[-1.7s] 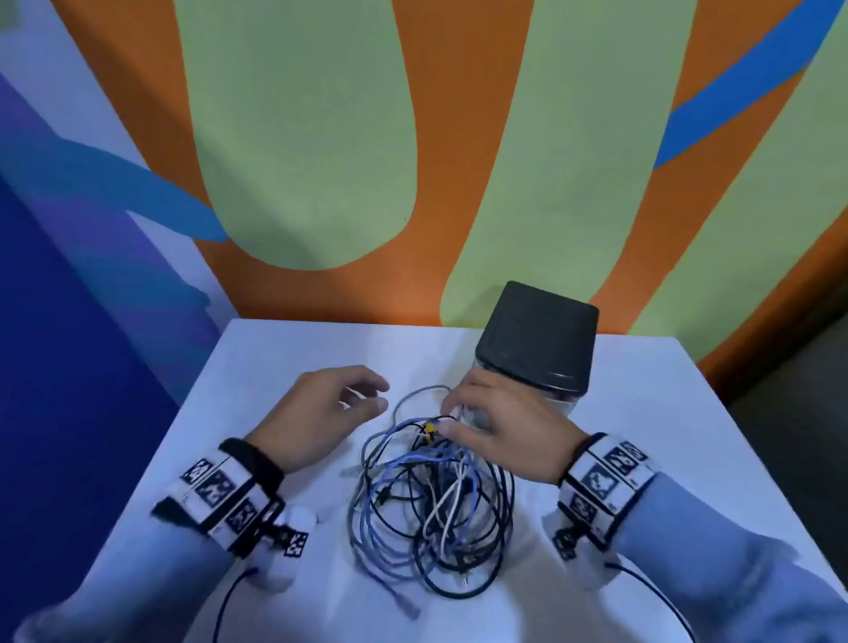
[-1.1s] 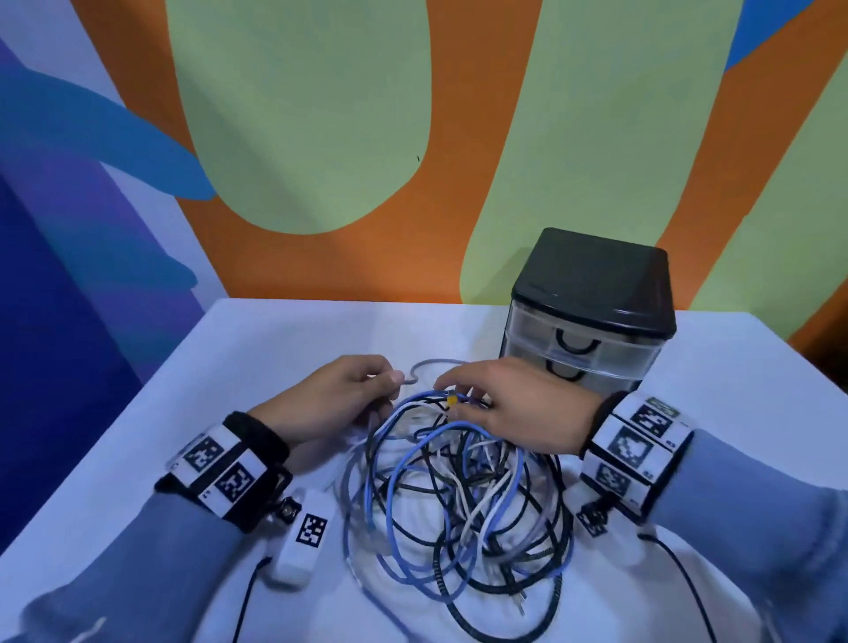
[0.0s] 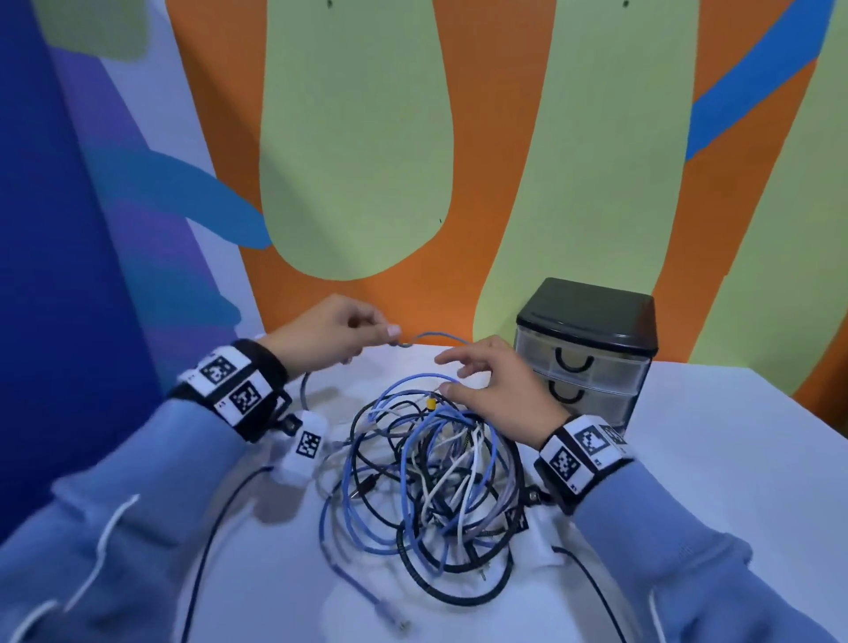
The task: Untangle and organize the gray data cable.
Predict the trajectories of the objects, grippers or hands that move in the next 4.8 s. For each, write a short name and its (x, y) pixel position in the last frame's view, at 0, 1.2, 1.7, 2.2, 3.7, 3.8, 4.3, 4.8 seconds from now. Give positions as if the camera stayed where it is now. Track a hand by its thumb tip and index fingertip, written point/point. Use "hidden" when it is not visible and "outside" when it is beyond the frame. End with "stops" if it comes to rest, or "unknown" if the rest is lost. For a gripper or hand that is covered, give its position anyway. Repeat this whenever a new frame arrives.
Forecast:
gray data cable: (429, 334) (427, 322) (441, 337) (417, 358) hidden hidden (416, 366) (436, 333)
tangled bundle of blue, black and white cables: (431, 484) (430, 488) (417, 488) (414, 490) (423, 434) (422, 437) (429, 442) (422, 437)
left hand: (402, 329)/(393, 347) (383, 342)/(384, 352) (434, 350)/(446, 323) (438, 365)/(427, 357) (400, 369)/(402, 373) (410, 375)/(410, 378) (413, 355)/(424, 324) (412, 365)/(394, 365)
right hand: (439, 384)/(435, 361) (469, 392)/(463, 340) (458, 389)/(450, 336) (461, 402)/(443, 351) (450, 379)/(443, 355) (440, 386)/(439, 368) (434, 378)/(421, 370) (476, 339)/(466, 350)

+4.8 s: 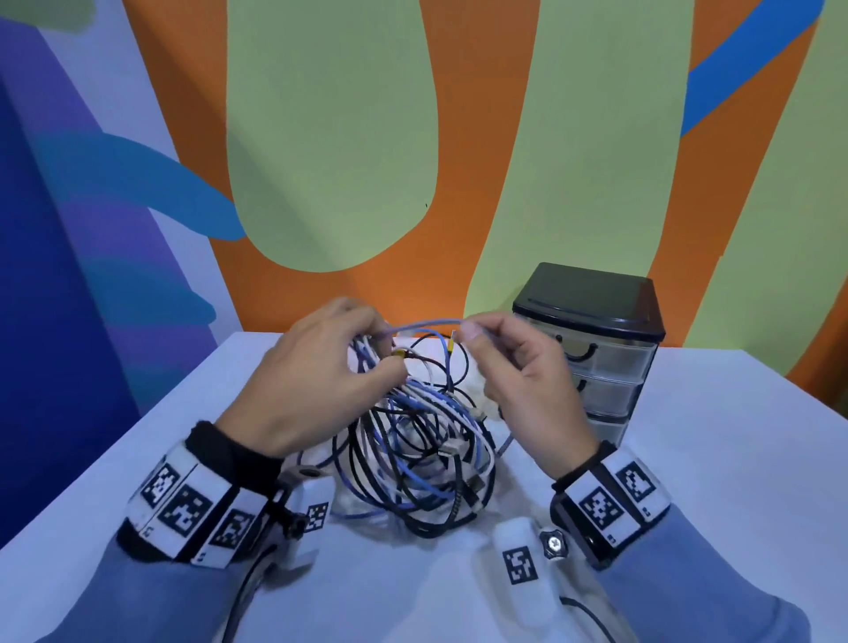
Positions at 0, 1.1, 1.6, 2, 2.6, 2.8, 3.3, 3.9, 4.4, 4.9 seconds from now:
gray data cable: (427, 323) (559, 275) (530, 313) (448, 327) (512, 399) (468, 474) (466, 477) (467, 456) (350, 331) (337, 315)
tangled bundle of blue, black and white cables: (416, 440) (408, 443) (385, 434) (381, 424) (344, 400) (348, 394) (346, 397) (349, 385) (351, 402) (361, 394)
left hand: (402, 359)/(381, 361) (386, 364)/(383, 353) (333, 335)/(347, 335) (352, 321)/(364, 301) (348, 313)/(329, 267) (327, 310)/(297, 300) (292, 377)/(287, 375) (320, 316)/(313, 336) (348, 333)/(357, 320) (297, 290)/(291, 270)
right hand: (471, 328)/(461, 341) (533, 291)/(515, 303) (558, 293)/(541, 299) (465, 331)/(456, 324) (512, 323)/(485, 309) (486, 367)/(452, 364) (492, 384)/(451, 364) (475, 251)/(449, 231) (372, 377)/(369, 304) (370, 394)/(375, 393)

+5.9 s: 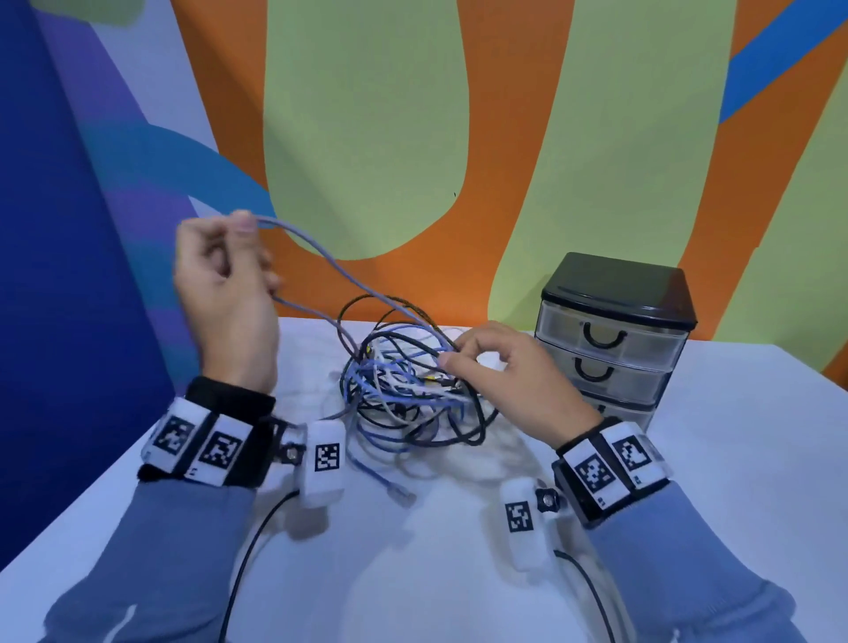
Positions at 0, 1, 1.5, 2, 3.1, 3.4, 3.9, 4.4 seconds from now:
gray data cable: (278, 223) (414, 308) (206, 231) (288, 241) (207, 230) (293, 316) (356, 418) (344, 245)
tangled bundle of blue, black and white cables: (411, 382) (405, 384) (417, 393) (420, 396) (408, 405) (398, 401) (408, 397) (432, 370)
left hand: (241, 217)/(246, 235) (400, 296)/(402, 295) (168, 260)/(168, 251) (282, 297)/(296, 248) (162, 219)/(170, 253) (250, 297)/(262, 285) (417, 332)/(405, 351) (318, 230)/(324, 257)
right hand: (440, 354)/(467, 382) (435, 370)/(432, 333) (469, 373)/(447, 357) (466, 362)/(441, 337) (443, 341)/(443, 352) (400, 420)/(392, 375) (424, 371)/(407, 319) (417, 368)/(408, 324)

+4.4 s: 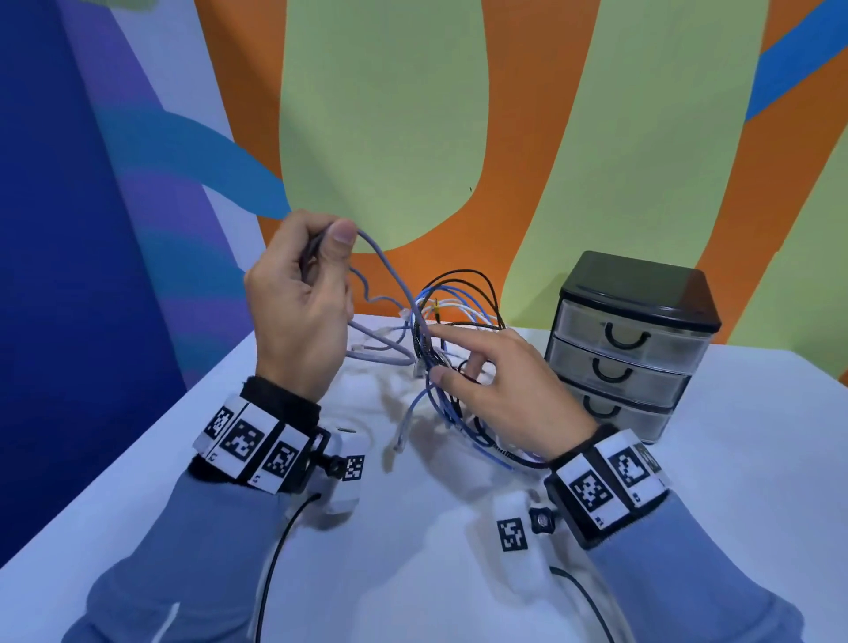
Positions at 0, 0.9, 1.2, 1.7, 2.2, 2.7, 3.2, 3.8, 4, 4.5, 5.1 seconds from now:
gray data cable: (364, 236) (361, 258) (381, 268) (365, 254) (410, 341) (378, 443) (436, 295) (460, 307) (487, 298) (484, 288) (510, 307)
tangled bundle of blue, black and white cables: (457, 365) (446, 377) (431, 382) (445, 376) (441, 386) (445, 400) (487, 424) stops
left hand: (339, 221)/(344, 247) (331, 236)/(345, 249) (355, 250)/(365, 267) (332, 237)/(347, 248) (352, 312)/(408, 313) (429, 370)/(421, 375) (416, 291)/(413, 290) (486, 336)/(494, 297) (462, 325)/(473, 318) (491, 305)/(512, 270) (474, 287)/(516, 258)
right hand: (433, 363)/(425, 319) (416, 402)/(407, 385) (408, 403)/(395, 396) (420, 399)/(410, 409) (420, 400)/(418, 406) (413, 415)/(411, 418) (491, 303)/(487, 333) (498, 295)/(503, 353) (531, 295)/(517, 336) (516, 277)/(512, 325) (515, 289)/(468, 317)

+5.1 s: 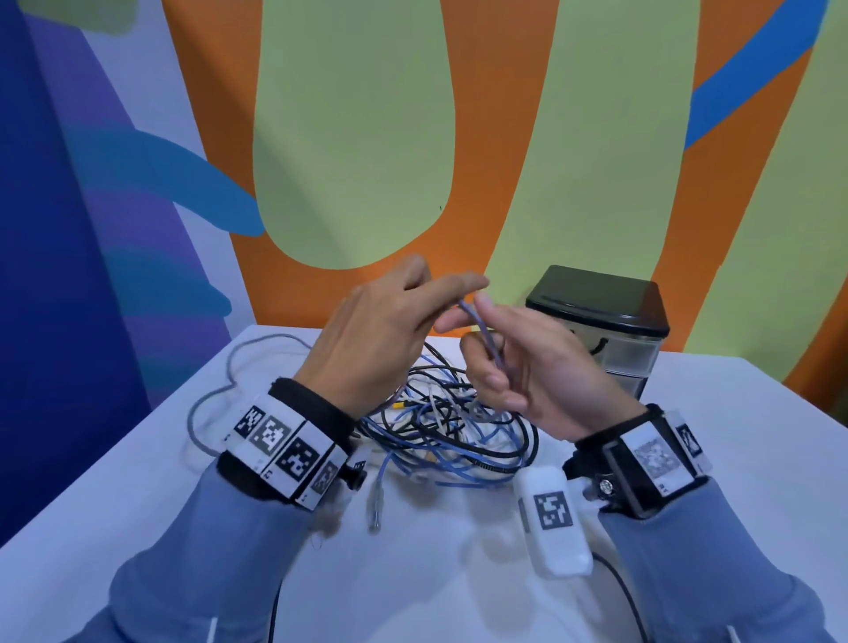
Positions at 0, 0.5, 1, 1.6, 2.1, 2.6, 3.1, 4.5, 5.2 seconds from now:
gray data cable: (474, 316) (543, 314) (467, 323) (538, 331) (481, 341) (475, 328) (466, 327) (456, 347) (486, 331)
left hand: (440, 297)/(479, 270) (509, 383)/(491, 389) (454, 305)/(425, 299) (518, 392)/(490, 399) (454, 324)/(448, 317) (447, 299)/(478, 285) (455, 322)/(468, 314) (390, 271)/(401, 277) (373, 276)/(366, 297)
right hand: (478, 298)/(434, 325) (568, 238)/(524, 218) (481, 315)/(455, 352) (553, 270)/(525, 252) (483, 319)/(466, 359) (506, 291)/(511, 334) (508, 284)/(496, 336) (487, 301)/(484, 360) (526, 291)/(476, 283)

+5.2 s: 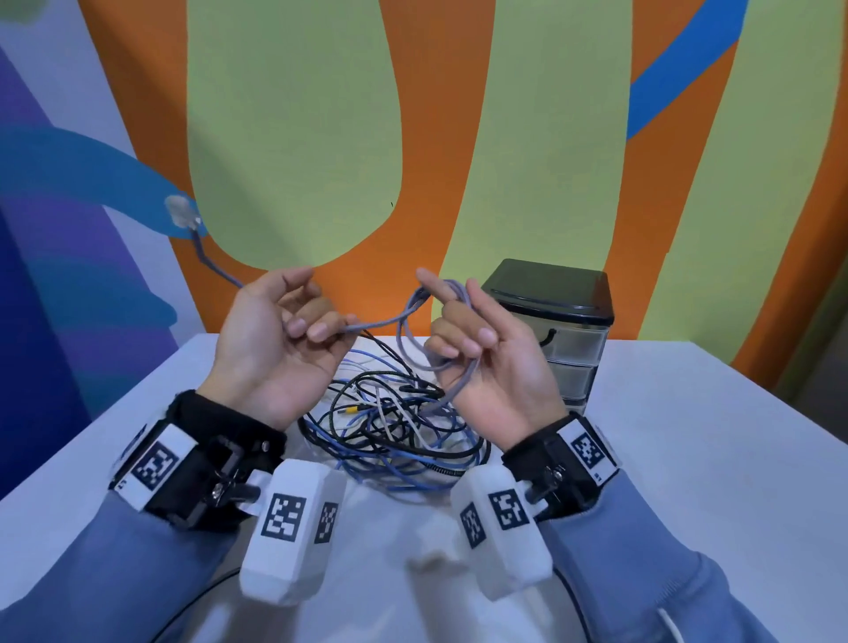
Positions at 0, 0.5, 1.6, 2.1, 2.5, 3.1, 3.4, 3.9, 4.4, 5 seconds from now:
gray data cable: (431, 327) (476, 315) (474, 305) (463, 307) (462, 318) (404, 308) (408, 312) (403, 336) (411, 327) (429, 330)
left hand: (309, 275)/(300, 297) (403, 376)/(413, 312) (429, 357)/(438, 311) (460, 368)/(467, 349) (449, 358)/(455, 338) (399, 324)/(396, 294) (391, 309)/(384, 281) (391, 325)/(394, 343) (376, 297)/(380, 318) (420, 318)/(429, 323)
right hand: (469, 285)/(418, 278) (509, 278)/(463, 271) (518, 270)/(478, 256) (482, 279)/(460, 270) (441, 299)/(421, 287) (434, 290)/(387, 299) (431, 291)/(429, 285) (428, 310)/(404, 332) (449, 297)/(437, 308) (455, 291)/(442, 304)

